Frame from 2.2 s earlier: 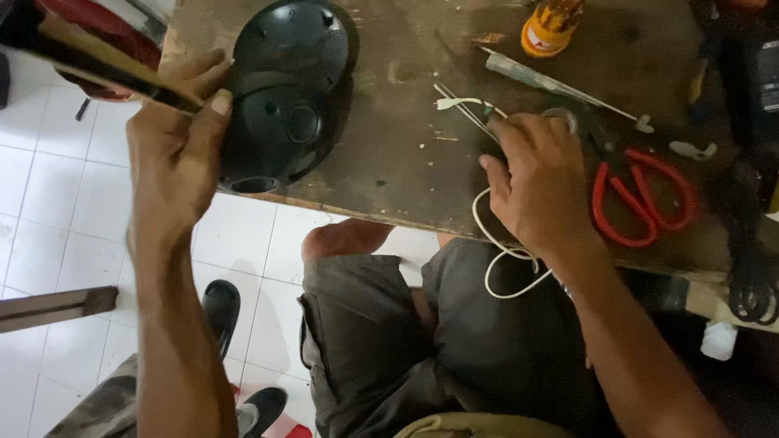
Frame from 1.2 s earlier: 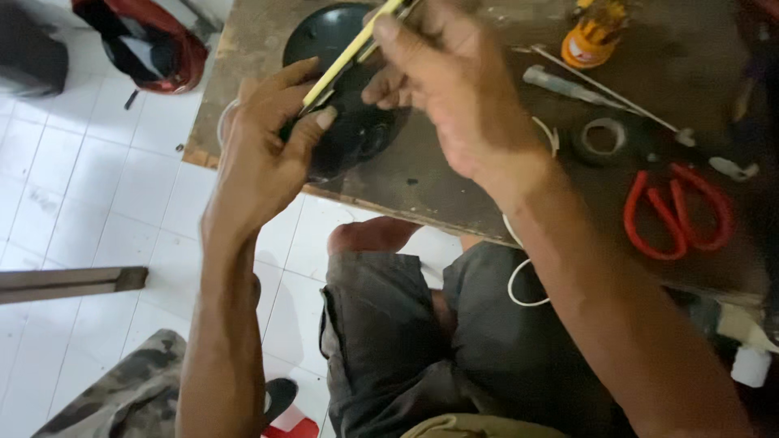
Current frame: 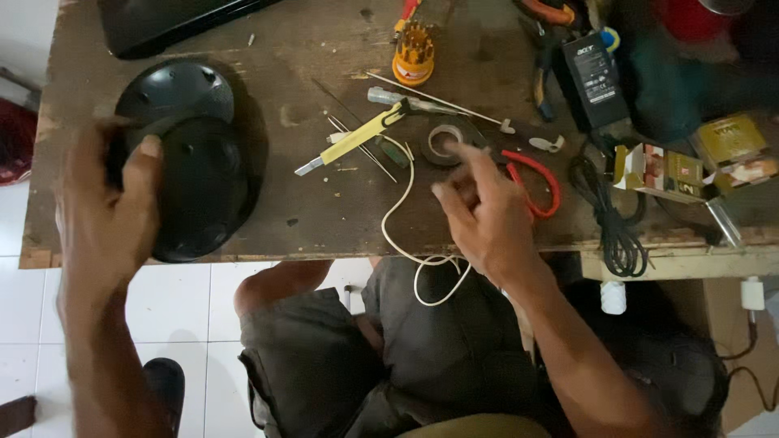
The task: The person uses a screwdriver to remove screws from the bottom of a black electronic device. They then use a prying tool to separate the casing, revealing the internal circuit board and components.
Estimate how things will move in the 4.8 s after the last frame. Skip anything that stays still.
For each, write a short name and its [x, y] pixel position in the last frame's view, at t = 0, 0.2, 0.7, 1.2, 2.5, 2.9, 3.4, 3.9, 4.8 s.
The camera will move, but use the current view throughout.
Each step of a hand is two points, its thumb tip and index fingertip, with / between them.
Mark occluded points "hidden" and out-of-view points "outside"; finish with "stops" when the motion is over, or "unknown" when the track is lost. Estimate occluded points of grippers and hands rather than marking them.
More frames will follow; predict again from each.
round black electronic device: [192, 189] [181, 191] [191, 190] [179, 183] [192, 192] [188, 191] [177, 189] [176, 191] [193, 191]
long screwdriver with black handle: [505, 125] [505, 125] [505, 125] [505, 125] [505, 125] [505, 125] [511, 141] [393, 229] [400, 226]
white USB cable: [399, 249] [399, 249] [398, 273] [390, 253] [437, 166] [397, 223] stops
left hand: [145, 147]/[133, 130] [121, 150]/[121, 133] [148, 145]/[140, 133] [134, 132]/[142, 117] [171, 155]/[142, 135] [154, 148]/[135, 145] [111, 152]/[123, 155] [115, 154]/[124, 154] [155, 149]/[151, 148]
right hand: [439, 185]/[446, 146] [455, 212]/[454, 183] [404, 318]/[398, 285] [492, 325]/[490, 299] [450, 179]/[446, 172] [522, 127]/[526, 127] [541, 168]/[550, 130] [431, 255]/[431, 229] [422, 250]/[423, 229]

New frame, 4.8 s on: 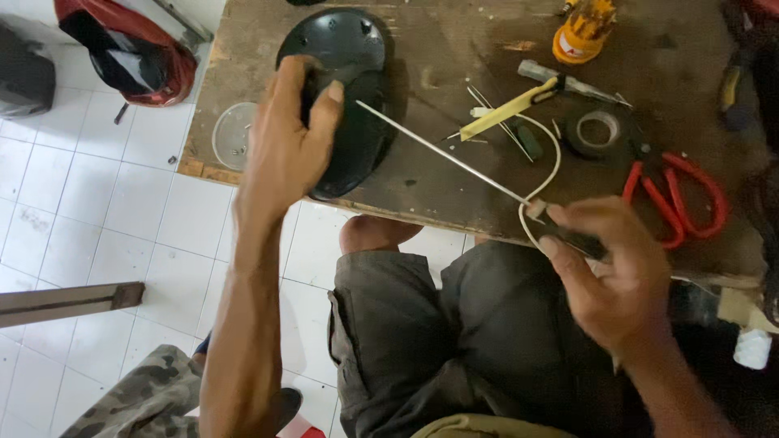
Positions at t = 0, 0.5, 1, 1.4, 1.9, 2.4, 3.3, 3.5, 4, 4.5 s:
long screwdriver with black handle: [533, 208] [522, 200] [528, 203] [525, 227] [528, 223] [538, 209] [545, 198] [536, 204] [545, 202] [550, 194]
left hand: [331, 88]/[321, 88] [349, 81]/[336, 81] [363, 83]/[335, 93] [364, 82]/[330, 98] [356, 80]/[342, 84] [344, 83]/[330, 85] [345, 87]/[335, 80] [336, 87]/[325, 85] [349, 100]/[338, 86] [336, 98]/[334, 80]
right hand: [551, 238]/[558, 216] [525, 215]/[515, 191] [534, 207]/[525, 194] [534, 225]/[510, 258] [544, 220]/[516, 239] [548, 213]/[541, 208] [532, 209]/[545, 194] [535, 216]/[538, 197] [539, 218]/[536, 185] [530, 202]/[575, 193]

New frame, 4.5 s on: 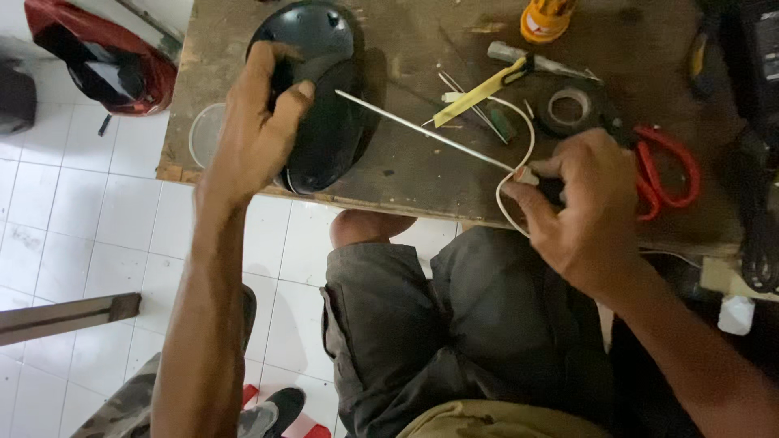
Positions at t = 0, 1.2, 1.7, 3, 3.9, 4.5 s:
long screwdriver with black handle: [523, 175] [511, 182] [515, 178] [517, 168] [539, 166] [554, 190]
left hand: [301, 90]/[300, 73] [294, 95]/[292, 63] [297, 94]/[298, 68] [297, 82]/[292, 70] [294, 76]/[286, 72] [300, 74]/[284, 57]
right hand: [505, 185]/[547, 173] [503, 205]/[502, 163] [500, 194]/[504, 162] [519, 168]/[521, 179] [542, 166]/[561, 164] [548, 202]/[567, 187]

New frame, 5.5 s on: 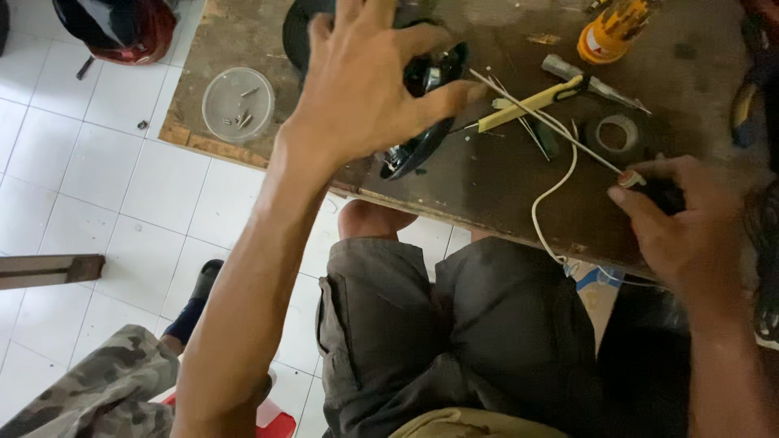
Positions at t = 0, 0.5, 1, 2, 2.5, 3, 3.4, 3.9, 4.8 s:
round black electronic device: [414, 103] [413, 110] [399, 101] [379, 95] [390, 117] [410, 134] [412, 136] [420, 147] [419, 146]
long screwdriver with black handle: [628, 179] [660, 200] [723, 150] [714, 142] stops
left hand: [475, 88]/[454, 35] [451, 49]/[436, 43] [434, 38]/[410, 48] [310, 107]/[320, 67] [342, 154]/[324, 116] [365, 165]/[344, 136] [373, 151]/[347, 118] [351, 107]/[341, 84] [370, 122]/[347, 85]
right hand: [619, 191]/[634, 176] [646, 210]/[674, 195] [714, 157]/[730, 144] [442, 114]/[446, 63] [469, 95]/[462, 74] [478, 89]/[460, 59] [490, 97]/[460, 57] [487, 89]/[463, 51] [455, 107]/[453, 59]

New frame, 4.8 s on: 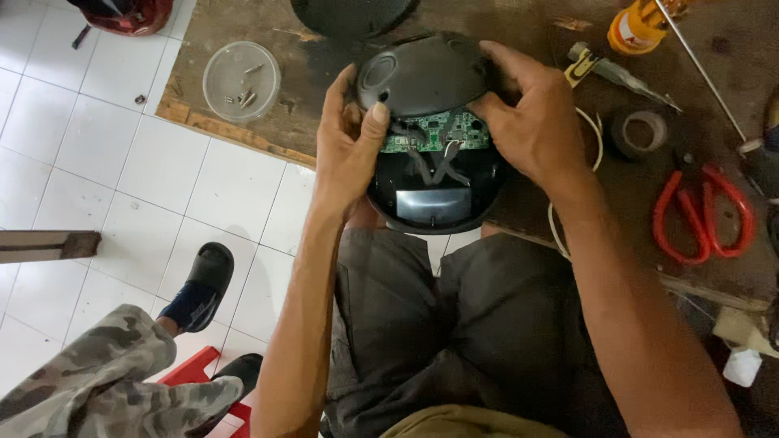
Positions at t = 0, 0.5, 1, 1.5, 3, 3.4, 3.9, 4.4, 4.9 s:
left hand: [380, 109]/[356, 67] [376, 108]/[353, 69] [370, 93]/[350, 65] [372, 96]/[354, 64] [370, 101]/[348, 71] stops
right hand: [472, 96]/[472, 43] [469, 93]/[482, 35] [476, 80]/[481, 24] [478, 83]/[486, 29] [476, 85]/[492, 30] [472, 85]/[485, 28] [470, 94]/[482, 33] [465, 84]/[481, 28] [473, 89]/[487, 32]

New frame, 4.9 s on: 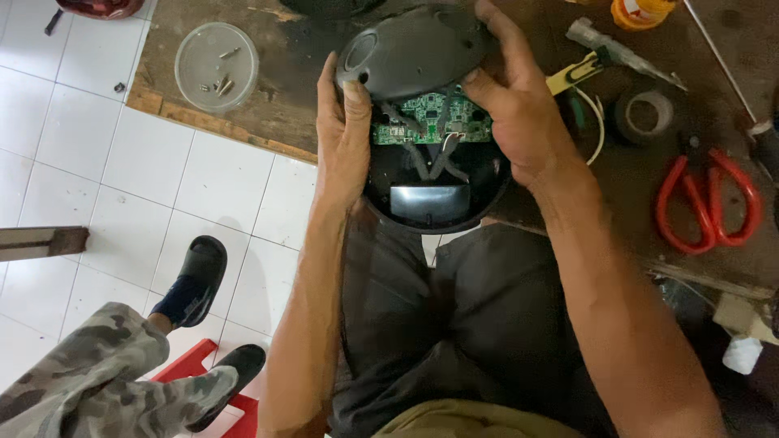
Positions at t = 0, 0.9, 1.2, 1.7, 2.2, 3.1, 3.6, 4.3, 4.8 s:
white USB cable: [594, 158] [594, 158] [594, 158] [594, 158] [594, 158] [553, 214] [582, 181] [549, 206] [551, 221]
left hand: [351, 87]/[333, 53] [328, 88]/[323, 70] [329, 142]/[305, 113] [428, 243]/[412, 181] [374, 283]/[342, 230] [416, 293]/[403, 248] [465, 290]/[464, 243] [478, 324]/[482, 287] [483, 325]/[484, 279]
right hand: [465, 70]/[480, 6] [532, 152]/[532, 109] [500, 221]/[525, 166] [541, 298]/[550, 262] [526, 358]/[540, 313] [564, 127]/[584, 113] [589, 209]/[585, 187] [747, 426]/[752, 416] [529, 242]/[541, 218]

